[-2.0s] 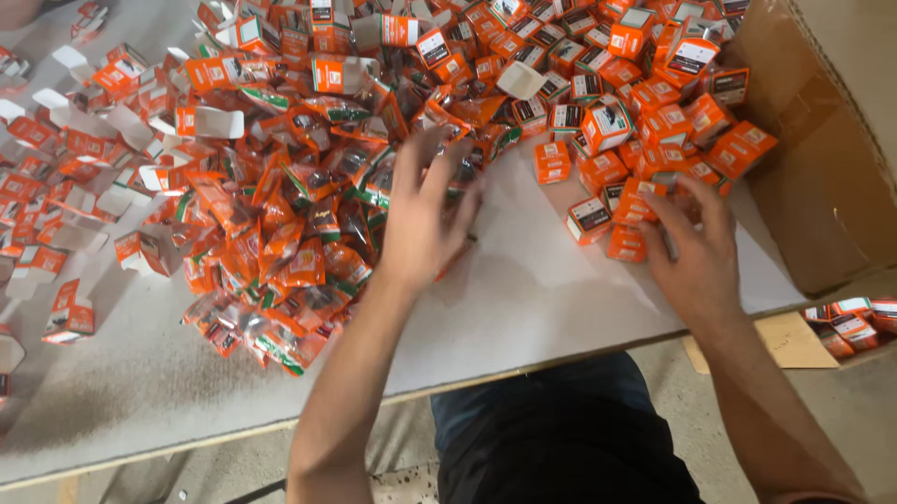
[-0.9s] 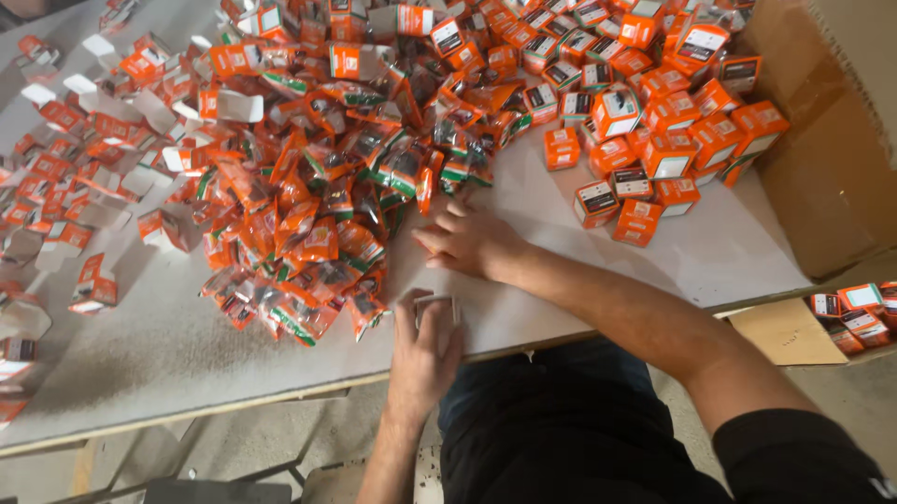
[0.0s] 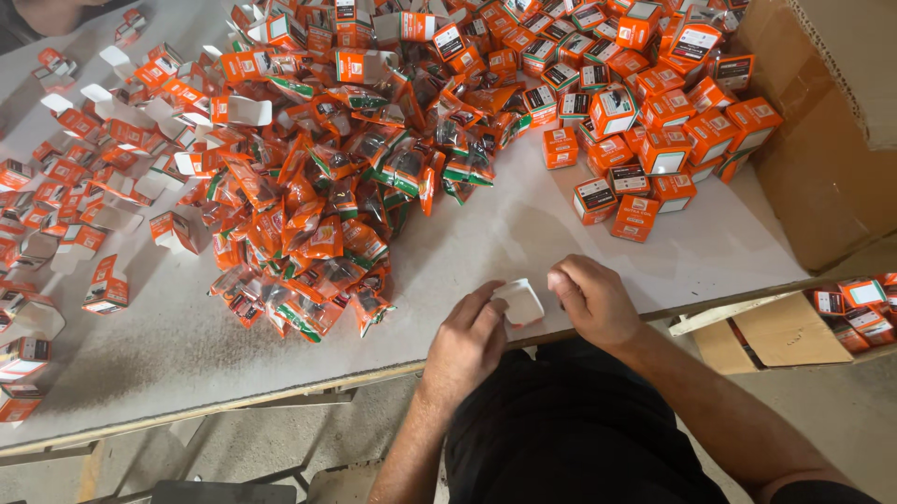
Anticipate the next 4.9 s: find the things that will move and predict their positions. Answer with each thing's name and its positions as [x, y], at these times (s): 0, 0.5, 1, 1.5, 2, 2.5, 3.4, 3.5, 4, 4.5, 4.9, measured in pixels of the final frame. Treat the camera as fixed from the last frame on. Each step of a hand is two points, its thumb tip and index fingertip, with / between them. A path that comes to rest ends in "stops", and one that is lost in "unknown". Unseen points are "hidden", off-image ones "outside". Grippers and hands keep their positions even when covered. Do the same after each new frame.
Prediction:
small orange carton: [519, 304] [525, 301] [522, 296] [523, 292] [524, 289] [518, 290] [522, 284] [524, 283] [523, 292] [525, 298] [554, 301]
orange and green plastic packet: [560, 285] [568, 290] [577, 294] [580, 279] [591, 287] [521, 306] hidden hidden hidden hidden hidden
left hand: [501, 328]/[504, 302] [520, 337]/[502, 316] [527, 324]/[508, 281] [532, 318]/[510, 270] [531, 320]/[509, 269] [527, 325]/[512, 278] [526, 324]/[520, 293] [525, 321]/[524, 295] [526, 319]/[518, 306] [530, 317]/[504, 301] [490, 326]/[489, 297]
right hand: [549, 274]/[554, 279] [535, 285]/[538, 275] [575, 279]/[569, 268] [568, 312]/[568, 270] [581, 309]/[606, 269] [540, 311]/[532, 288] [525, 296]/[529, 281] [532, 294]/[542, 265] [534, 298]/[536, 270] [530, 310]/[523, 293] [564, 327]/[559, 309]

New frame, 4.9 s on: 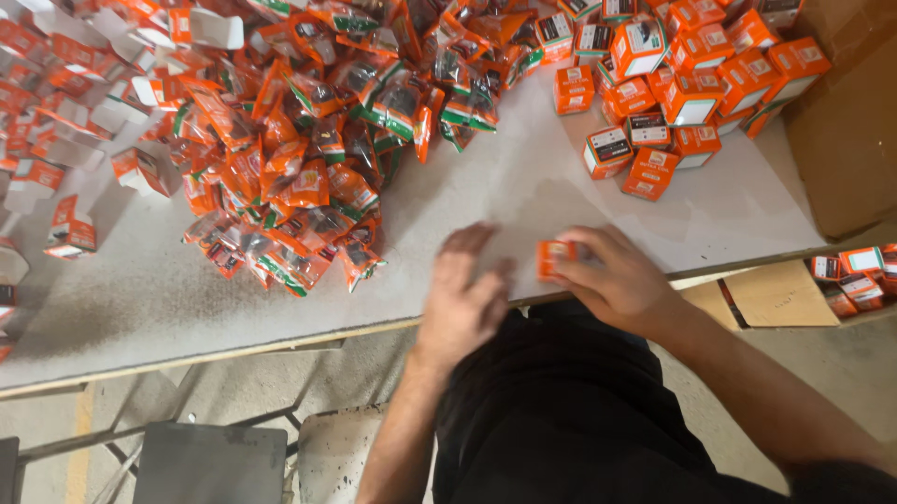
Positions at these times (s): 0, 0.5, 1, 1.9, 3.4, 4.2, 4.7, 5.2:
small orange carton: [558, 259] [751, 146] stops
small orange carton: hidden hidden [322, 70] [510, 247] [515, 239] [508, 234] [512, 241] [515, 250]
orange and green plastic packet: hidden hidden [502, 241] [548, 249] [517, 247] [511, 230] hidden hidden
left hand: [489, 284]/[489, 253] [345, 96]/[351, 76] [353, 75]/[299, 4] [495, 289]/[513, 269] [521, 271]/[508, 222] [514, 278]/[512, 246] [513, 270]/[506, 248] [517, 272]/[495, 238]
right hand: [565, 286]/[562, 267] [614, 196]/[614, 168] [482, 257]/[481, 209] [529, 246]/[526, 212] [529, 238]/[527, 230] [527, 259]/[518, 240] [525, 254]/[515, 235] [532, 275]/[521, 245]

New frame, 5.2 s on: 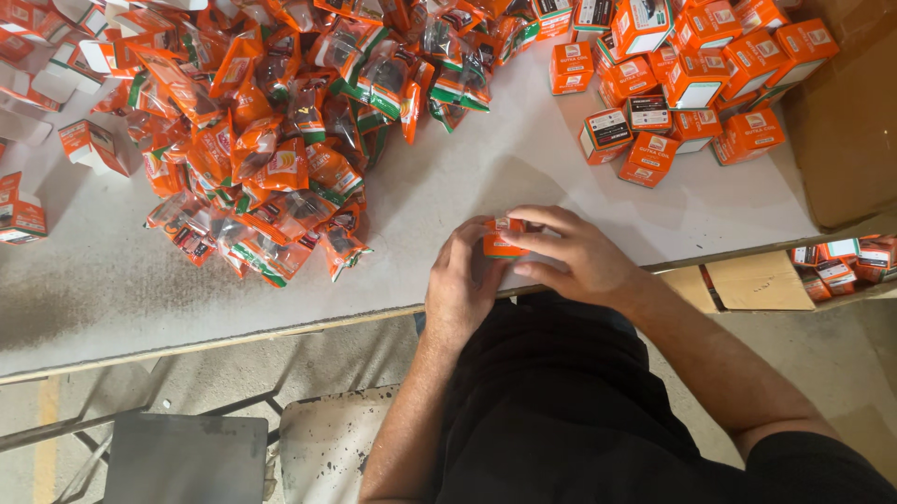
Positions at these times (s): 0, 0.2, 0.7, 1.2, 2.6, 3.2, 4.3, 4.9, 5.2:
small orange carton: [505, 238] [508, 241] [516, 250] [521, 247] [692, 167] stops
small orange carton: hidden hidden hidden hidden outside [496, 225] [504, 228] stops
orange and green plastic packet: hidden hidden hidden hidden [505, 269] [534, 221] [508, 239] stops
left hand: [506, 261]/[484, 225] [511, 265]/[485, 219] [513, 270]/[497, 230] [503, 284]/[507, 262] outside [477, 262]/[480, 234] [506, 259]/[495, 227] [517, 258]/[489, 221] [505, 262]/[504, 235]
right hand: [522, 264]/[511, 233] [517, 262]/[506, 221] [526, 262]/[509, 233] [532, 277]/[525, 254] [504, 288]/[482, 269] [522, 212]/[523, 202] [515, 270]/[511, 221] [512, 246]/[512, 221] [519, 252]/[521, 208]

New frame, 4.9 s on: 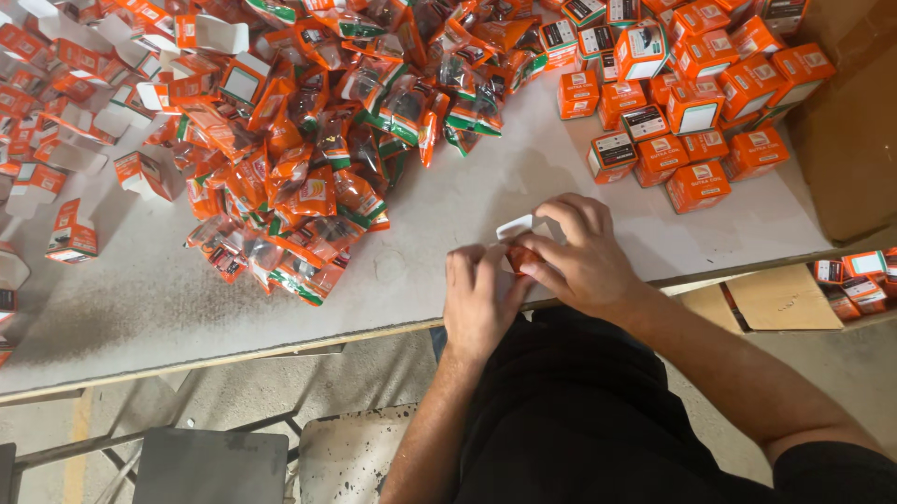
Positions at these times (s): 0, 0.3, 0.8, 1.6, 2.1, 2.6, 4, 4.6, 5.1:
small orange carton: [520, 252] [525, 249] [522, 253] [531, 258] [652, 196] [647, 190] stops
small orange carton: [244, 80] [244, 80] [244, 80] [244, 80] [244, 80] hidden [522, 256] [521, 251] [516, 248]
orange and green plastic packet: hidden hidden hidden hidden [325, 44] [544, 222] [561, 250] [567, 248] [525, 232]
left hand: [533, 277]/[504, 242] [520, 281]/[519, 254] [529, 281]/[519, 261] [525, 291]/[528, 270] [377, 62]/[367, 62] [286, 50]/[282, 39] [522, 278]/[492, 264] [530, 274]/[504, 233] [525, 282]/[508, 235]
right hand: [527, 265]/[527, 241] [534, 271]/[535, 228] [530, 259]/[530, 239] [543, 286]/[535, 264] [621, 214]/[622, 184] [544, 240]/[536, 173] [541, 244]/[550, 235] [565, 268]/[586, 217] [522, 299]/[508, 265]

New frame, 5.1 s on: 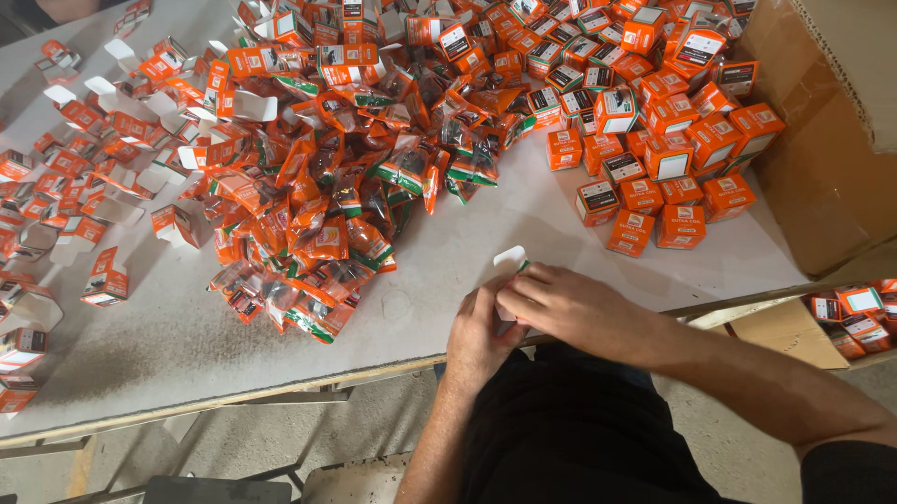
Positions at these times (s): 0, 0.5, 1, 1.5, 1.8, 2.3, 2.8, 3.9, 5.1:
small orange carton: [510, 287] [518, 290] [516, 288] [526, 285] [527, 291] [529, 303] [534, 302] [689, 187] [692, 182]
orange and green plastic packet: [520, 273] [521, 299] [516, 294] hidden hidden hidden hidden hidden hidden
left hand: [524, 321]/[506, 277] [536, 320]/[502, 278] [526, 319]/[495, 285] [527, 317]/[526, 293] [531, 316]/[526, 295] [531, 322]/[505, 308] [525, 328]/[525, 307] [304, 203]/[293, 195] [481, 303]/[512, 273]
right hand: [520, 336]/[505, 304] [532, 305]/[528, 292] [521, 318]/[519, 287] [538, 318]/[537, 280] [537, 298]/[541, 269] [535, 315]/[524, 293] [542, 327]/[530, 294] [661, 219]/[670, 192] [525, 260]/[526, 236]

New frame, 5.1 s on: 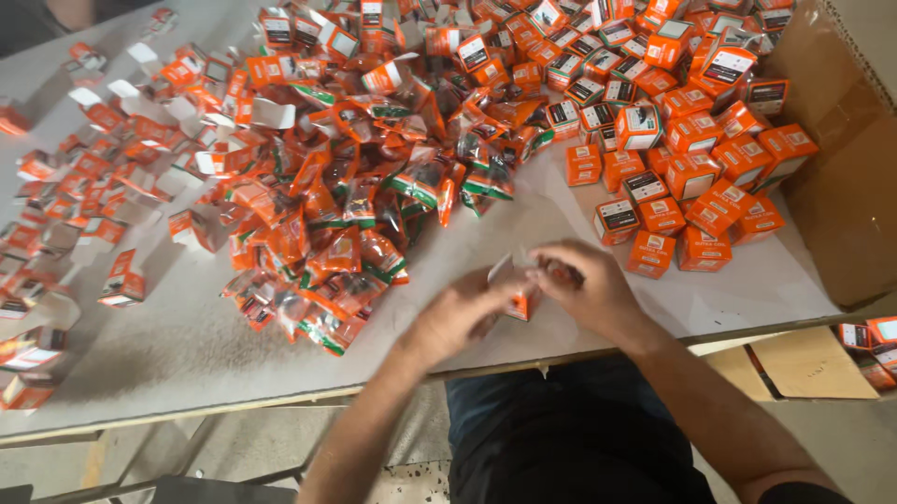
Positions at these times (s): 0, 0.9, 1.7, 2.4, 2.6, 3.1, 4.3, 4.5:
small orange carton: [516, 291] [523, 300] [525, 303] [529, 291] [526, 291] [534, 304] [564, 290] [720, 201]
orange and green plastic packet: [559, 274] [578, 308] [528, 311] [532, 295] hidden hidden hidden hidden
left hand: [492, 318]/[525, 289] [533, 327]/[516, 283] [539, 325]/[516, 289] [529, 325]/[522, 304] [528, 324]/[523, 305] [530, 326]/[518, 306] [411, 264]/[375, 209] [422, 274]/[443, 231]
right hand: [539, 277]/[540, 253] [561, 331]/[572, 285] [529, 304]/[530, 291] [543, 313]/[546, 278] [540, 318]/[534, 283] [540, 325]/[530, 295] [583, 309]/[575, 291] [706, 221]/[713, 199]

